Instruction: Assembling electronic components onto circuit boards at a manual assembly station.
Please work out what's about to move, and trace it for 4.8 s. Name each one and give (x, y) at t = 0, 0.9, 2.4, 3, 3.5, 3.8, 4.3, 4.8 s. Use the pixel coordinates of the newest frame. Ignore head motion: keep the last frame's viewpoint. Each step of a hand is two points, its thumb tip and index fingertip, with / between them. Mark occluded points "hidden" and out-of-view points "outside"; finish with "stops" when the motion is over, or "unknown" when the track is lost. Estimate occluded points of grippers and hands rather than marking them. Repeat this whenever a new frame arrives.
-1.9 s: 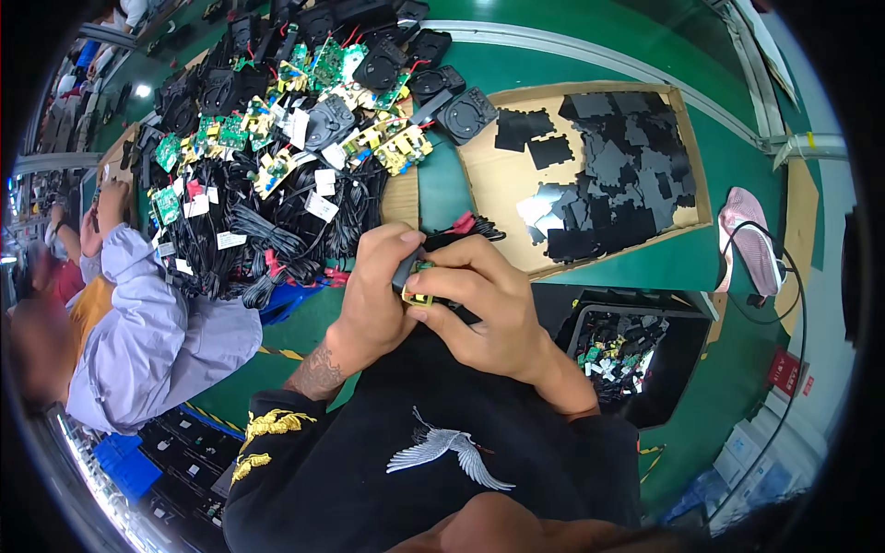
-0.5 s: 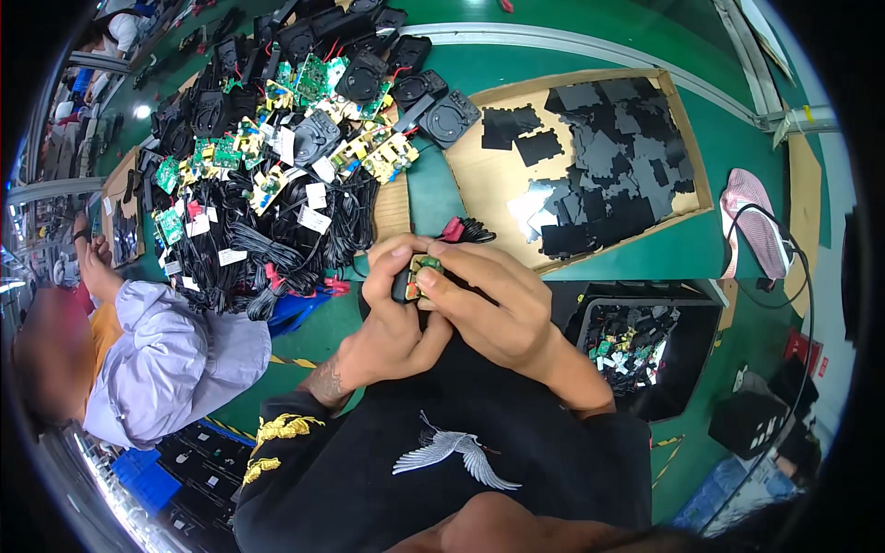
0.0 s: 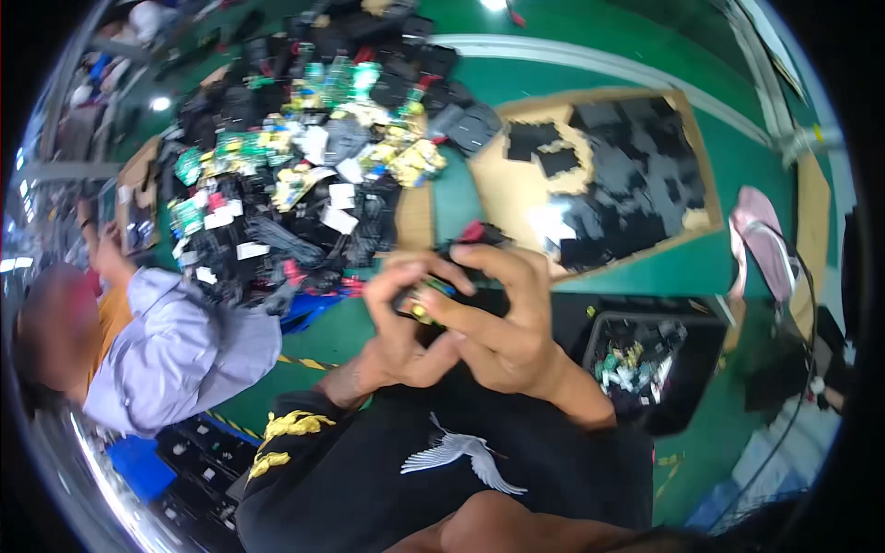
black adapter with circuit board and cable: (419, 304) (602, 186) outside stops
black adapter with circuit board and cable: hidden hidden (375, 31) outside (769, 230) (791, 324) (721, 318) (698, 281)
left hand: (472, 332)/(428, 270) (512, 326)/(478, 199) (484, 295)/(490, 282) (351, 267)/(344, 258) (355, 228)/(342, 198) (345, 212)/(322, 184) (309, 199)/(290, 157) (204, 197)/(171, 176)
right hand: (459, 326)/(431, 296) (608, 200)/(605, 184) (407, 43)/(404, 24) unknown

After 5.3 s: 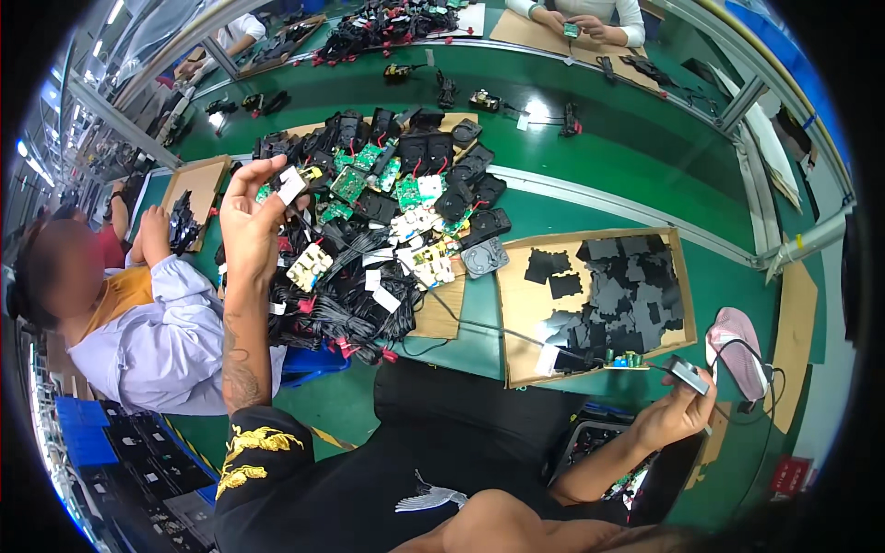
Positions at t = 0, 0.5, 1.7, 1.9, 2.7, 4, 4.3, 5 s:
black adapter with circuit board and cable: (664, 369) (666, 372) (710, 379) (712, 382) (740, 405) (738, 392) (731, 381) (725, 374)
black adapter with yellow-component board and cable: (310, 265) (310, 265) (312, 262) (286, 284) hidden hidden hidden hidden
left hand: (283, 194)/(271, 163) (317, 202)/(301, 156) (300, 260)/(293, 253) (269, 220)/(275, 227) (380, 346)/(382, 305) (283, 193)/(265, 162) (302, 248)/(288, 206) (311, 197)/(298, 179)
right hand: (692, 383)/(693, 371) (691, 382)/(694, 371) (722, 393)/(718, 385) (734, 399)/(726, 390) (751, 424)/(743, 410) (750, 411)/(743, 396) (746, 398)/(739, 384) (740, 394)/(738, 383)

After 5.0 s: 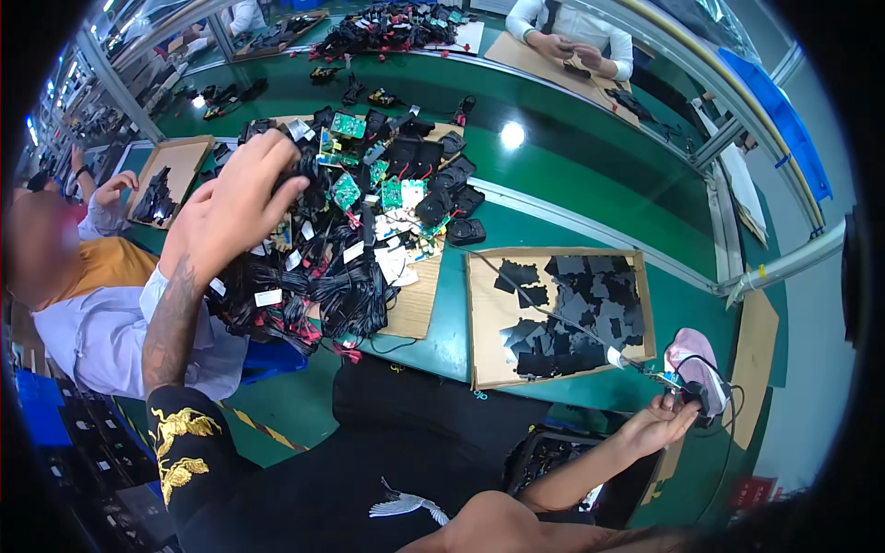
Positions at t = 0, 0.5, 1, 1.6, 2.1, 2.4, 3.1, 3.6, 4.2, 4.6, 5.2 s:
black adapter with circuit board and cable: (683, 387) (679, 388) (671, 388) (655, 388) (657, 385) (661, 391) (686, 368) (671, 390) (644, 410) (491, 382) (431, 327)
left hand: (299, 186)/(289, 166) (310, 234)/(298, 228) (292, 242)/(290, 230) (296, 262)/(294, 239) (256, 147)/(255, 117) (272, 125)/(266, 102) (235, 143)/(230, 126) (364, 234)/(363, 212) (383, 222)/(392, 193) (468, 439)/(482, 398) (426, 332)/(445, 313)
right hand: (699, 405)/(697, 396) (697, 406)/(693, 397) (687, 404)/(686, 396) (678, 398)/(678, 390) (682, 403)/(681, 394) (683, 409)/(684, 400) (702, 380)/(698, 377) (706, 397)/(707, 391) (683, 406)/(673, 393) (546, 383)/(549, 379) (453, 383)/(464, 372)

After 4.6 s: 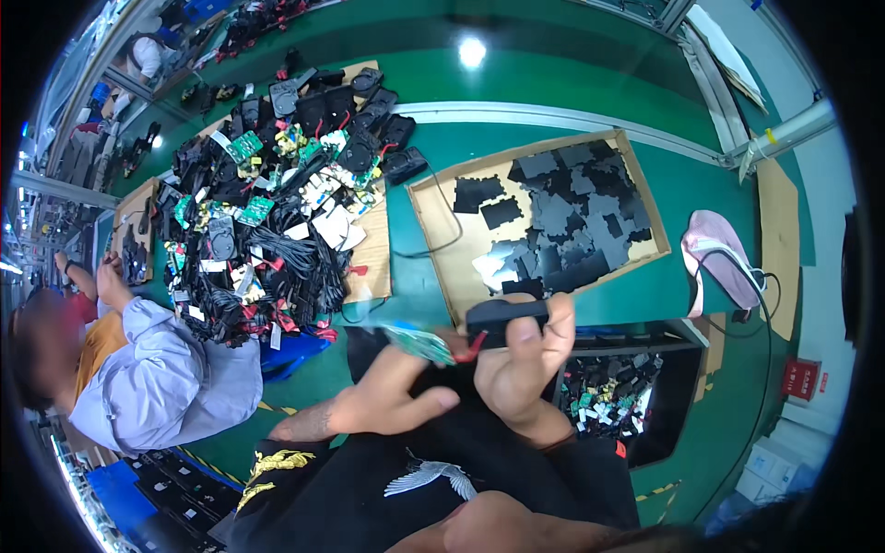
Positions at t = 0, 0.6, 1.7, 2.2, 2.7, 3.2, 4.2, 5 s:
black adapter with circuit board and cable: (463, 332) (380, 288) (381, 283) (382, 282) (396, 268) (406, 274) (414, 274) (369, 349)
thin black insulating sheet: hidden hidden hidden hidden (580, 229) (403, 307) (418, 304) hidden
left hand: (457, 399)/(462, 348) (369, 297)/(395, 266) (373, 287)/(400, 290) (377, 289)/(400, 286) (397, 322)/(410, 254) (415, 349)/(424, 267) (416, 313)/(431, 273) (349, 358)/(362, 351)
right hand: (522, 323)/(531, 313) (425, 341)/(434, 325) (555, 281)/(560, 254) (577, 251)/(578, 229) (582, 229)/(574, 207) (427, 308)/(416, 299) (436, 307)/(433, 289) (383, 360)/(374, 350)

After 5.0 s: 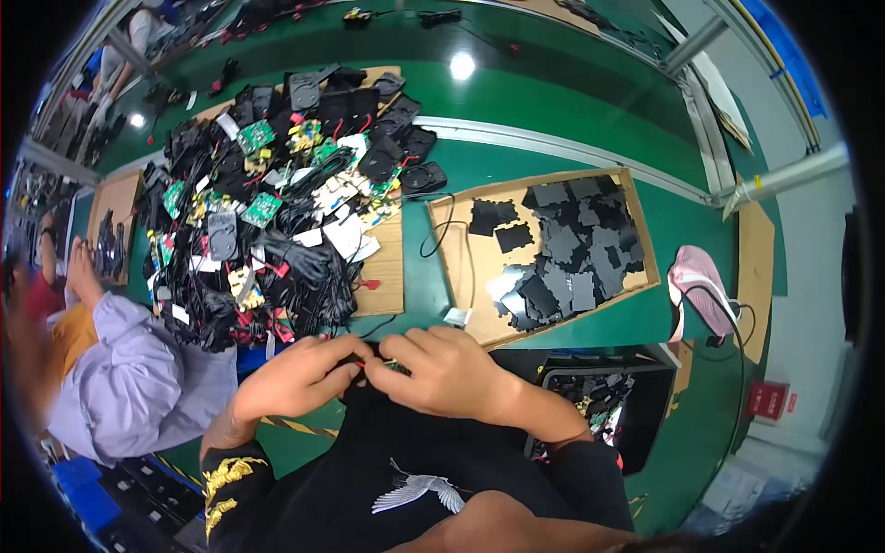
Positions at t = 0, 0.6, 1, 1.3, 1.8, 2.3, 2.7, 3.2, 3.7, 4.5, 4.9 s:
black adapter with circuit board and cable: (376, 362) (361, 333) (359, 335) (356, 333) (356, 333) (395, 348) (419, 345) (399, 340) (410, 345) stops
left hand: (355, 371)/(367, 364) (331, 333)/(346, 316) (330, 315)/(333, 291) (326, 316)/(329, 294) (328, 319)/(336, 298) (371, 322)/(390, 312) (402, 323)/(425, 309) (389, 324)/(405, 308) (414, 334)/(416, 310) (419, 332)/(401, 310) (422, 331)/(408, 312)
right hand: (391, 374)/(384, 364) (376, 376)/(375, 346) (371, 368)/(374, 317) (371, 365)/(371, 298) (372, 360)/(364, 318) (403, 372)/(406, 340) (428, 365)/(433, 335) (411, 354)/(408, 325) (419, 356)/(425, 329) (417, 357)/(418, 319) (422, 351)/(424, 326)

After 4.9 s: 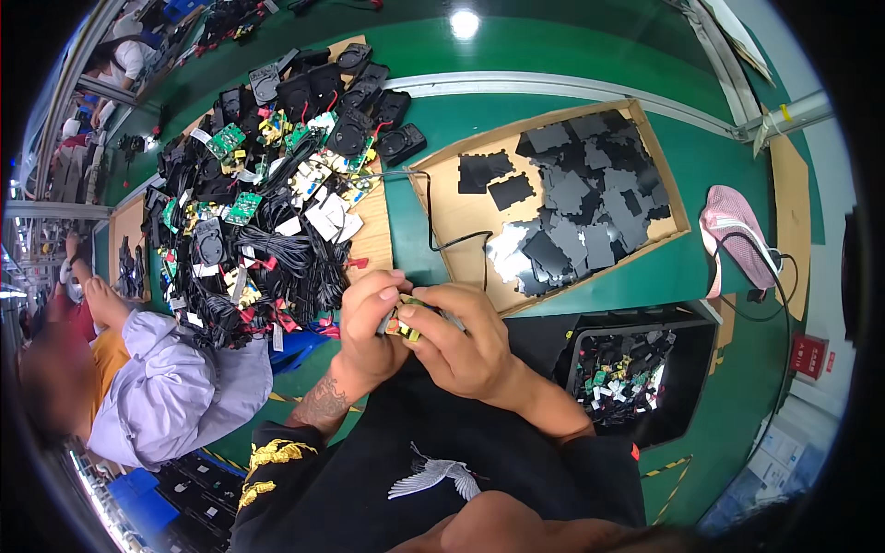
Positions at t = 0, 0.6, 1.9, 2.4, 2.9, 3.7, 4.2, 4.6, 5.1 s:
black adapter with circuit board and cable: (401, 321) (403, 306) (406, 340) hidden outside (279, 136) (300, 44) outside outside
left hand: (420, 308)/(391, 292) (429, 329)/(399, 280) (411, 380)/(408, 305) (436, 322)/(438, 300) (431, 318)/(435, 299) (433, 296)/(438, 280) (429, 296)/(435, 282) (436, 301)/(440, 286) (448, 316)/(451, 300)
right hand: (414, 331)/(408, 306) (427, 323)/(407, 293) (419, 369)/(424, 316) unknown

